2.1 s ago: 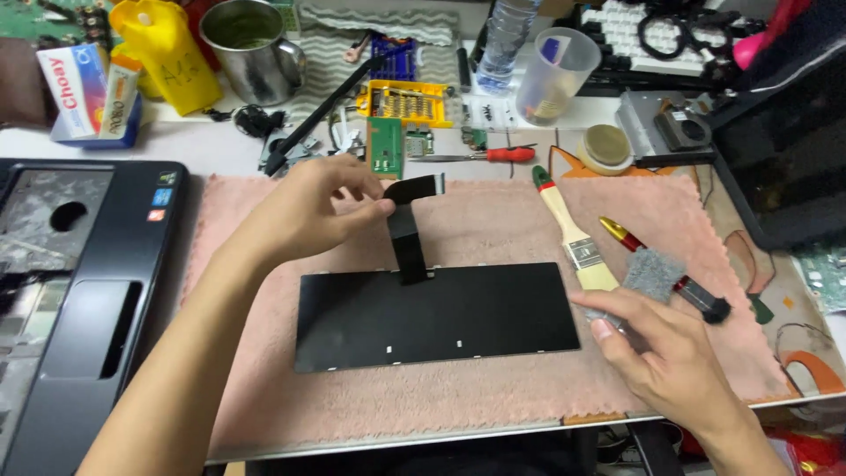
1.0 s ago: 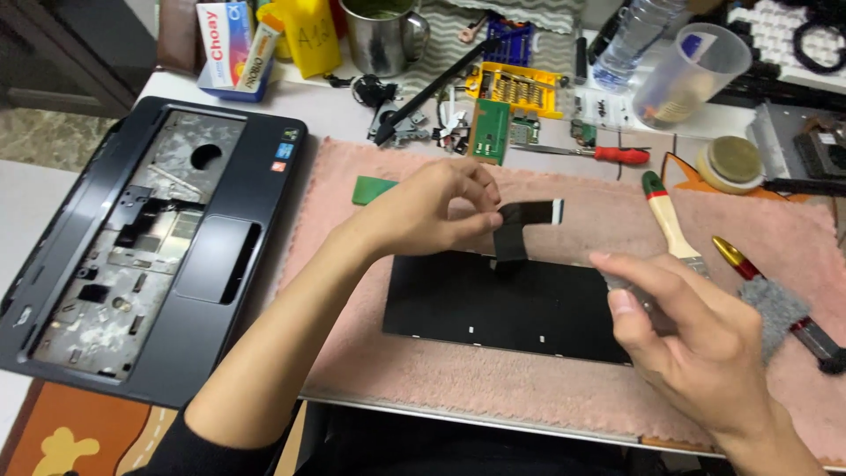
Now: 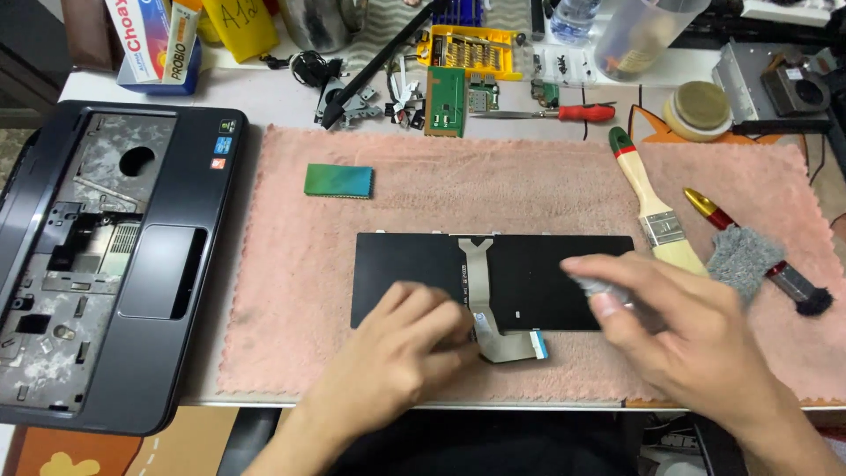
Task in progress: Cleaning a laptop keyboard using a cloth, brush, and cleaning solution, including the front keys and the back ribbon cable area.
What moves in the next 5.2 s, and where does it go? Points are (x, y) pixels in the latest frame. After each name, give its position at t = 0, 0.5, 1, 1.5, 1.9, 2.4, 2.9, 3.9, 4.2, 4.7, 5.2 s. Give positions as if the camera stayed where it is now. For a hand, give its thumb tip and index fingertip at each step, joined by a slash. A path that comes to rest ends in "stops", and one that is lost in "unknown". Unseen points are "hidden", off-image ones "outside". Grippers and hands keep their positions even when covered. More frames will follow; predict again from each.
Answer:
black laptop keyboard with ribbon cable: (496, 282) (495, 281) (489, 282) (505, 282) (487, 280) (489, 280) (478, 290) stops
small clear spray bottle: (619, 301) (604, 272) (578, 250) (725, 122) (712, 128) stops
brush with red and gold handle: (756, 254) (756, 254) (756, 254) (756, 254) (756, 254) (814, 226) (780, 219) (717, 209) (721, 226) (731, 261) (732, 295)
left hand: (474, 358)/(476, 350) (475, 307)/(454, 260) (483, 343)/(489, 338) (469, 218)/(471, 209) (446, 156)/(441, 162) (455, 169)/(451, 173) (449, 167)/(447, 167) (447, 175)/(446, 172) stops
right hand: (601, 297)/(572, 272) (587, 274)/(561, 242) (553, 242)/(540, 220) (742, 104)/(762, 64) (780, 201)/(757, 175) (807, 293)/(814, 253) (666, 237)/(656, 237) (634, 227)/(627, 233) (634, 242)/(624, 246) (642, 293)/(633, 296) (626, 296)/(610, 296)

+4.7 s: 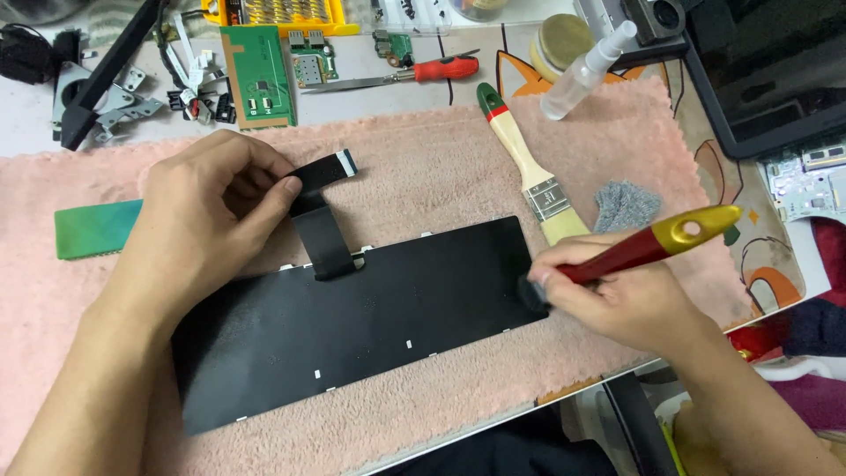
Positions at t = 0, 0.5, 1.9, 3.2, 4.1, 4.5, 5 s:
brush with red and gold handle: (627, 254) (634, 304) (561, 188) (559, 308) (536, 318) (517, 276) (463, 244)
right hand: (541, 281)/(533, 286) (525, 296)/(509, 297) (501, 215)/(490, 215) (464, 303)/(459, 308) (443, 330)/(437, 330) (461, 288)/(457, 297) (407, 252)/(407, 258)

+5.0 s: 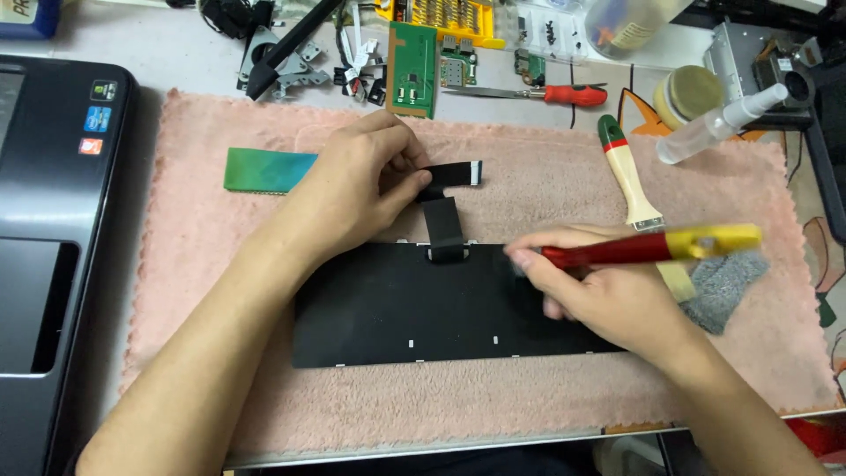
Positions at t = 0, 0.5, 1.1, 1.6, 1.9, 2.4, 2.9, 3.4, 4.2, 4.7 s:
black laptop keyboard with ribbon cable: (460, 301) (458, 303) (455, 303) (457, 302) (458, 303) (460, 305) (445, 307) stops
brush with red and gold handle: (632, 250) (598, 223) (599, 272) (605, 315) (606, 339) (557, 309) (543, 290) (511, 272) (531, 293) (534, 325)
left hand: (424, 176)/(421, 176) (416, 147)/(409, 146) (415, 144)/(405, 143) (415, 148)/(406, 148) (414, 150)/(408, 153) (410, 148)/(402, 150) (412, 142)/(403, 145) (420, 143)/(411, 142) stops
right hand: (519, 254)/(511, 261) (501, 237)/(497, 230) (486, 274)/(476, 276) (507, 291)/(503, 302) (494, 314)/(489, 324) (460, 335)/(463, 341) (435, 294)/(435, 299) (418, 285)/(418, 286) (449, 283)/(435, 287) (444, 322)/(434, 330)

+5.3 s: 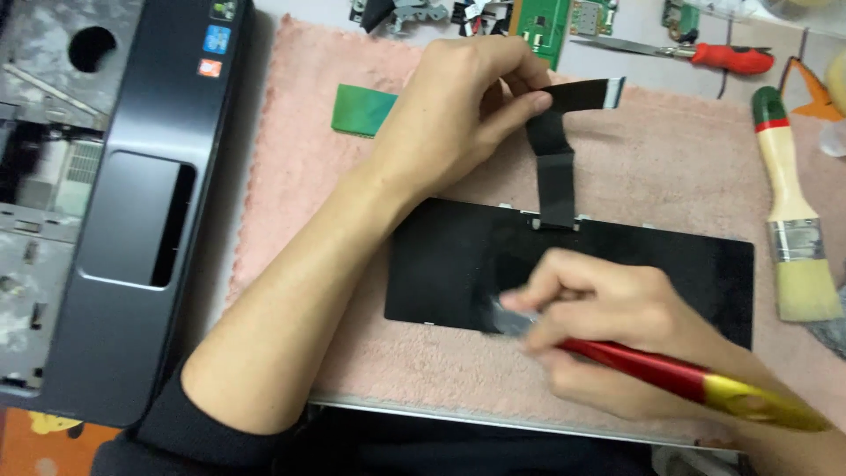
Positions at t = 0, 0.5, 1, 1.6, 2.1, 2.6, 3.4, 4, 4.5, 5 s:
black laptop keyboard with ribbon cable: (562, 271) (568, 276) (565, 273) (557, 275) (557, 275) (561, 277) (564, 276) (571, 276) (581, 276) (567, 279)
brush with red and gold handle: (648, 368) (653, 327) (628, 298) (575, 250) (527, 261) (555, 335) (558, 332) (711, 332) (741, 370) (812, 356)
left hand: (546, 96)/(538, 94) (536, 99)/(526, 101) (535, 103)/(524, 100) (527, 106)/(518, 102) (529, 107)/(518, 101) (528, 107)/(515, 105) (532, 109)/(518, 107) (538, 107)/(532, 106) stops
right hand: (542, 346)/(530, 357) (538, 298)/(524, 307) (511, 295)/(493, 301) (468, 267)/(452, 262) (440, 249)/(418, 245) (455, 331)/(444, 338) (457, 309)/(442, 311) (597, 291)/(579, 302) (627, 343)/(625, 359) (704, 303)/(697, 314)

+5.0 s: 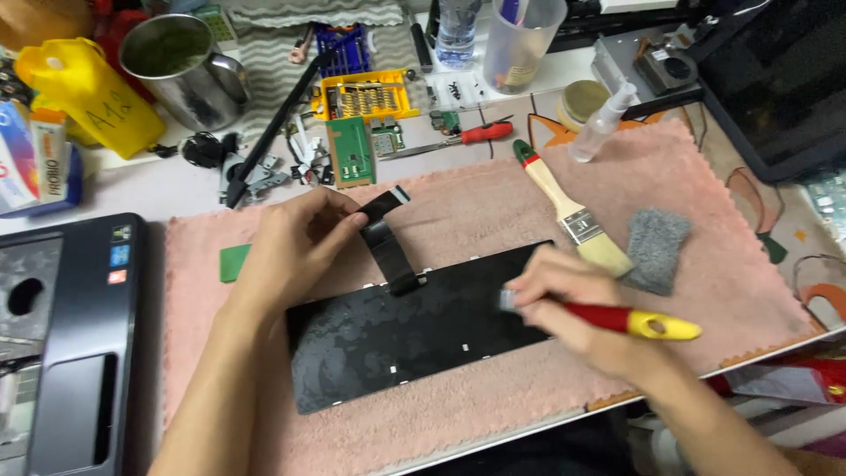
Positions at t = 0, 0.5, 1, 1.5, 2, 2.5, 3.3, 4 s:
black laptop keyboard with ribbon cable: (436, 328) (429, 332) (430, 332) (433, 331) (434, 330) (425, 328) (421, 330) (415, 327)
brush with red and gold handle: (598, 315) (658, 309) (632, 280) (627, 233) (574, 250) (519, 275) (372, 286) (535, 291)
left hand: (361, 220)/(357, 221) (355, 221)/(355, 214) (351, 220)/(352, 214) (351, 223)/(353, 215) (348, 219)/(348, 212) (353, 206)/(351, 196) (351, 212)/(347, 213) (352, 213)/(348, 213)
right hand: (521, 306)/(523, 316) (582, 325)/(575, 333) (561, 289)/(551, 297) (563, 245)/(551, 250) (513, 276)/(506, 282) (454, 288)/(447, 292) (312, 314)/(317, 321) (466, 321)/(456, 327)

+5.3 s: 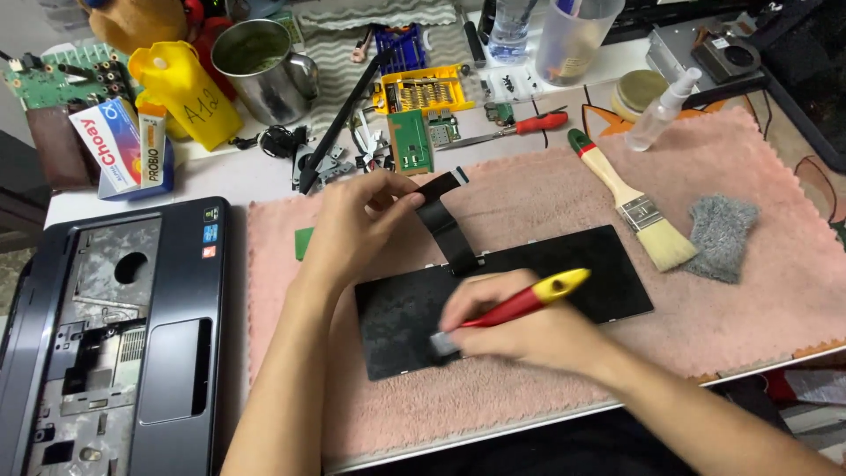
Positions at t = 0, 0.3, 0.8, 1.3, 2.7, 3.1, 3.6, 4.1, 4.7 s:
brush with red and gold handle: (509, 309) (687, 279) (665, 262) (469, 297) (561, 263) (731, 214) (693, 202) (506, 252) (508, 256)
right hand: (458, 350)/(447, 338) (619, 308)/(609, 298) (590, 285)/(580, 257) (421, 331)/(416, 318) (502, 281)/(503, 268) (646, 231)/(648, 229) (620, 221)/(631, 219) (448, 279)/(452, 266) (443, 280)/(427, 252)

